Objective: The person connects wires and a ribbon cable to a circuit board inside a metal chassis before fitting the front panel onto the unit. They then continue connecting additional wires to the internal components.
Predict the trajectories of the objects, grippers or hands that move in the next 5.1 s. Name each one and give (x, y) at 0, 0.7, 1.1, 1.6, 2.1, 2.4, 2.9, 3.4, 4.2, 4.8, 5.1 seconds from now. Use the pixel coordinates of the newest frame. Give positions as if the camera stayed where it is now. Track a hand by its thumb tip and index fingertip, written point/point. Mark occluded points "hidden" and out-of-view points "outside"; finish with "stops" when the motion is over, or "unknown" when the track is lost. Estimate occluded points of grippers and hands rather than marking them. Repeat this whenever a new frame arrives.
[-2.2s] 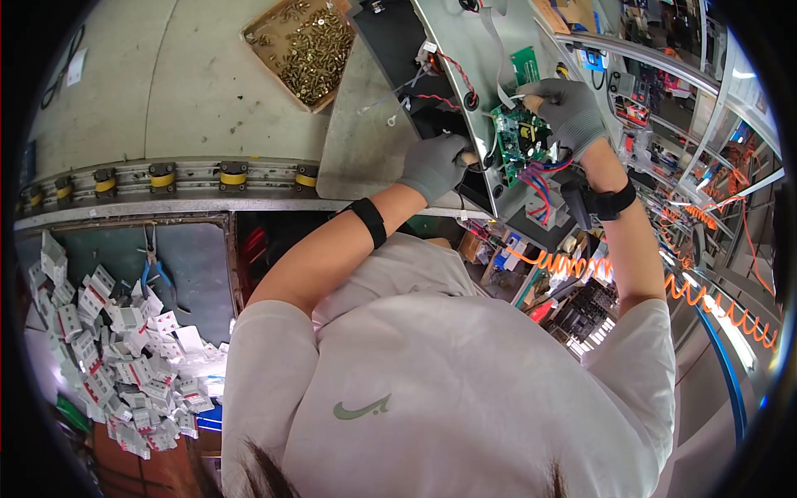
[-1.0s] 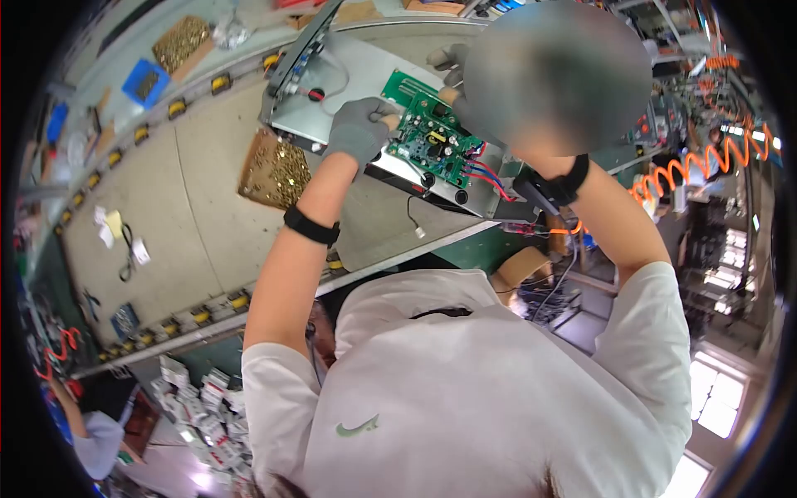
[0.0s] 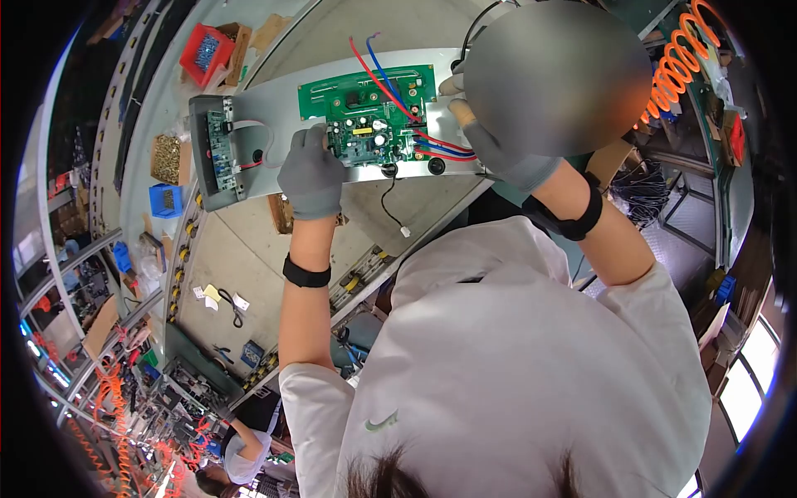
gray ribbon cable: (267, 154) (268, 157) (270, 152) (258, 141) (263, 170) (263, 170) (263, 170) (263, 170) (264, 174) (269, 173) (270, 171)
red and blue wire pair: (381, 77) (381, 77) (381, 77) (381, 77) (381, 77) (381, 77) (380, 72) (390, 80) (388, 60) stops
left hand: (319, 148)/(325, 127) (322, 140)/(327, 124) (325, 136)/(325, 128) (311, 144)/(320, 127) (309, 154)/(306, 117) (364, 113)/(345, 73) (394, 68)/(379, 58) (342, 73)/(333, 51) (301, 162)/(292, 150) stops
right hand: (467, 103)/(460, 90) (461, 106)/(459, 95) (460, 105)/(462, 97) (467, 108)/(464, 94) (455, 6)/(456, 23) (431, 71)/(415, 64) (424, 78)/(424, 71) (421, 62)/(414, 56) (423, 75)/(428, 63) (419, 91)/(432, 70) (420, 80)/(428, 61)

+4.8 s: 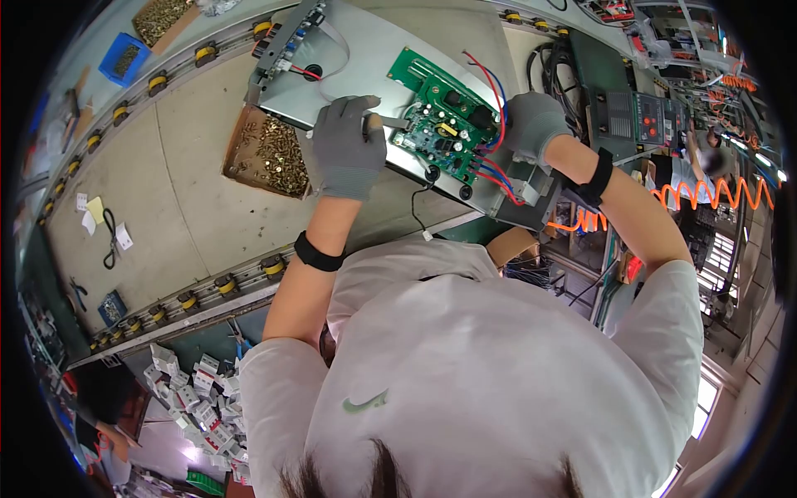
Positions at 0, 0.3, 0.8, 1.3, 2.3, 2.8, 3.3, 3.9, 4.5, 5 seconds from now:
gray ribbon cable: (327, 97) (326, 96) (327, 96) (346, 96) stops
red and blue wire pair: (499, 95) (499, 95) (499, 95) (488, 176) (479, 201) (450, 198) (454, 196) (448, 192) (444, 190) (441, 189)
left hand: (373, 116)/(374, 99) (374, 117)/(374, 101) (379, 123)/(382, 106) (504, 237)/(524, 217) (443, 252)/(444, 256) (428, 252)/(423, 223) (477, 181)/(475, 185) (470, 180)/(465, 184) (466, 179)/(463, 179) (464, 177)/(457, 178)
right hand: (502, 134)/(516, 126) (503, 126)/(514, 117) (509, 128)/(509, 113) (493, 204)/(479, 176) (465, 232)/(462, 224) (431, 246)/(432, 234) (440, 235)/(438, 224) (434, 233)/(430, 221) stops

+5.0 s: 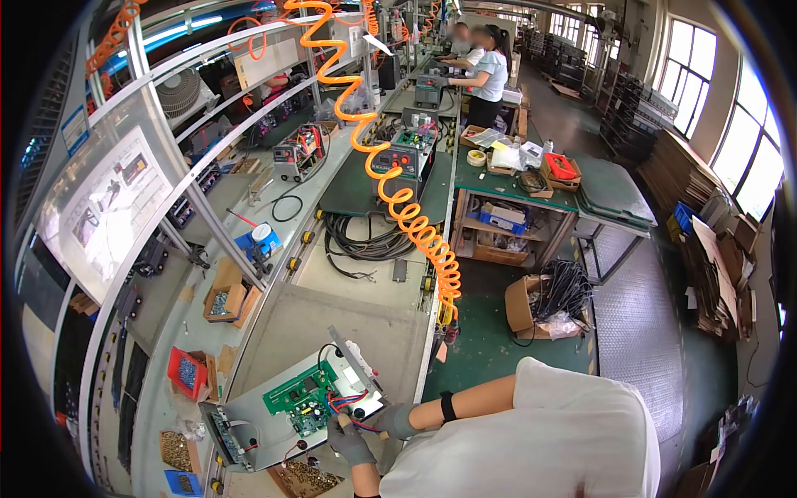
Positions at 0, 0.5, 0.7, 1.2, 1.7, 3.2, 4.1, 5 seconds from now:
red and blue wire pair: (354, 421) (353, 421) (353, 421) (354, 421) (354, 421) (361, 418) (356, 420) (341, 384)
left hand: (339, 413)/(344, 413) (340, 413)/(345, 412) (340, 413)/(345, 412) (341, 413)/(345, 412) (340, 413)/(346, 412) (367, 424)/(365, 421) (348, 420)/(340, 409) (351, 430)/(348, 421)
right hand: (384, 438)/(383, 432) (385, 436)/(381, 431) (385, 438)/(383, 431) (384, 436)/(384, 431) (384, 437)/(381, 431) (390, 434)/(380, 430) (371, 439)/(373, 432) (336, 403)/(342, 396)

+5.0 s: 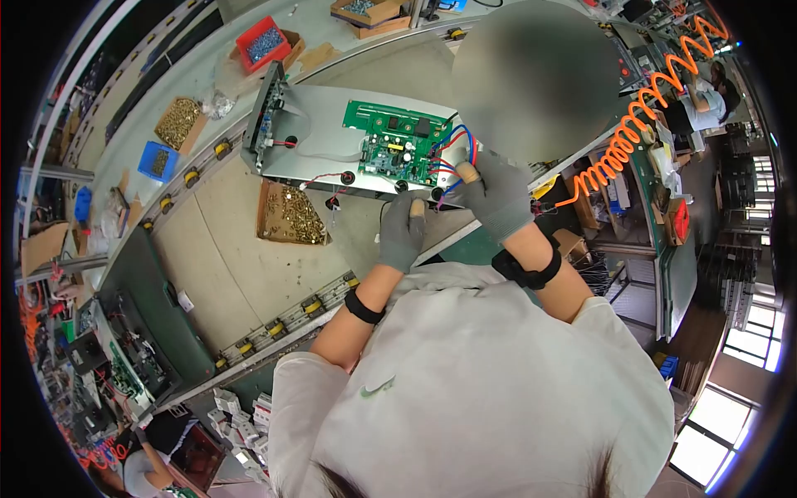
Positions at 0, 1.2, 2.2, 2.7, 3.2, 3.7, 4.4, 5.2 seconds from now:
red and blue wire pair: (472, 157) (465, 172) (468, 170) (457, 178) (441, 179) (445, 179) (437, 183) (435, 166)
left hand: (418, 207)/(423, 196) (434, 211)/(437, 198) (444, 196)/(441, 205) (444, 203)/(441, 200) (442, 208)/(441, 199) (431, 208)/(432, 204) (408, 216)/(403, 214) (433, 177)/(425, 173)
right hand: (462, 169)/(470, 168) (456, 194)/(465, 192) (455, 192)/(457, 185) (449, 208)/(440, 191) (447, 206)/(440, 194) (433, 200)/(436, 191) stops

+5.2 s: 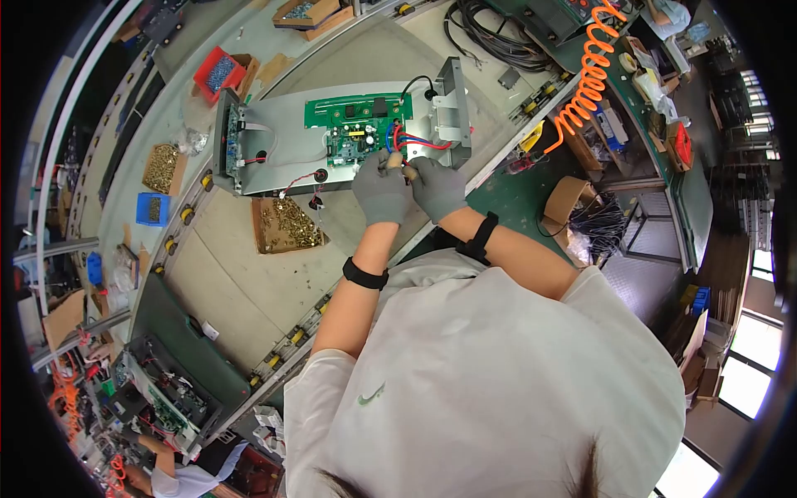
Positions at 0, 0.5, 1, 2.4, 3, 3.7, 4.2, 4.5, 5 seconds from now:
thin black wire with white connector: hidden hidden hidden (356, 200) (340, 206) (334, 180) (330, 169) (328, 168) (334, 159)
left hand: (399, 152)/(392, 151) (393, 163)/(387, 149) (407, 158)/(398, 159) (359, 217)/(354, 211) (343, 210)/(333, 198) (332, 195)/(325, 184) (334, 182)/(324, 175) (332, 182)/(324, 175) (295, 192)/(282, 196)
right hand: (411, 172)/(414, 165) (454, 188)/(456, 171) (451, 140)/(467, 108) (382, 189)/(373, 171) (364, 187)/(357, 176) (337, 180)/(335, 171) (339, 153)/(335, 148) (333, 158)/(332, 153) (339, 160)/(338, 156)

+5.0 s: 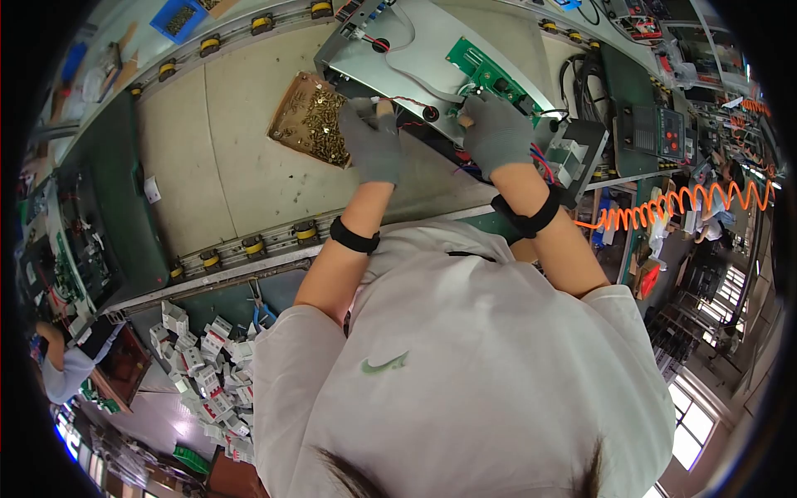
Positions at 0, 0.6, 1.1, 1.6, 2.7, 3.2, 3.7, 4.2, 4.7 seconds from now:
thin black wire with white connector: (463, 115) hidden hidden hidden hidden hidden hidden hidden (490, 142)
red-black wire with white connector: (401, 98) (445, 70) (492, 95) (476, 106) (454, 107) (452, 106) (454, 105) (453, 108) (444, 102)
left hand: (387, 108)/(365, 100) (465, 74)/(452, 57) (488, 109)/(492, 84) (467, 112)/(465, 77) (458, 124)/(454, 100) (459, 125)/(452, 103) (458, 126)/(452, 102) (455, 126)/(446, 100) (414, 129)/(403, 106)
right hand: (470, 120)/(470, 115) (481, 133)/(472, 108) (515, 102)/(517, 86) (493, 109)/(489, 97) (475, 121)/(485, 118) (475, 118)/(481, 115) (474, 118)/(484, 116) (471, 120)/(480, 116) (485, 210)/(486, 191)

